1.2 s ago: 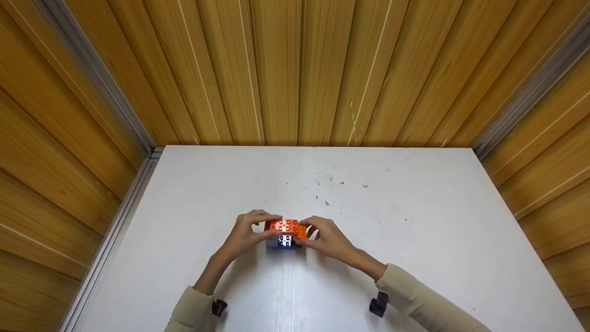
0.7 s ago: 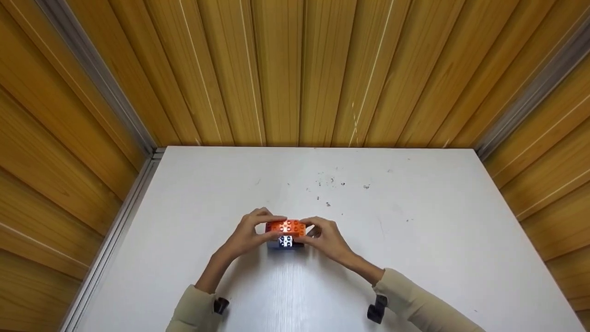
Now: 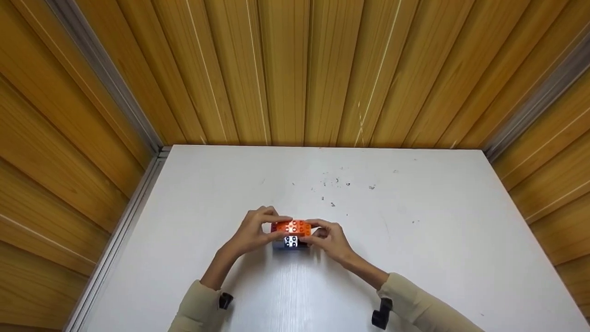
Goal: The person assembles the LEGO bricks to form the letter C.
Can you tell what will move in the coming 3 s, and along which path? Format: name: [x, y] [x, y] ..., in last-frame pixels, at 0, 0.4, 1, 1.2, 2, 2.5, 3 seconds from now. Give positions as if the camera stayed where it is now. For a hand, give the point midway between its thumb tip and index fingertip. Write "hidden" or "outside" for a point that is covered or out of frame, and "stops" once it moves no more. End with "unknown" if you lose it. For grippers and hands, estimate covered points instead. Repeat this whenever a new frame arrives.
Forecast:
multicolored C-shaped LEGO assembly: [291, 234] [291, 234] [292, 235] [292, 235] [300, 244] [312, 252] [315, 254]
left hand: [295, 232] [296, 231] [297, 232] [296, 230] [291, 233] [305, 254] [306, 255]
right hand: [306, 234] [307, 234] [313, 236] [313, 235] [321, 235] [333, 244] [337, 255]

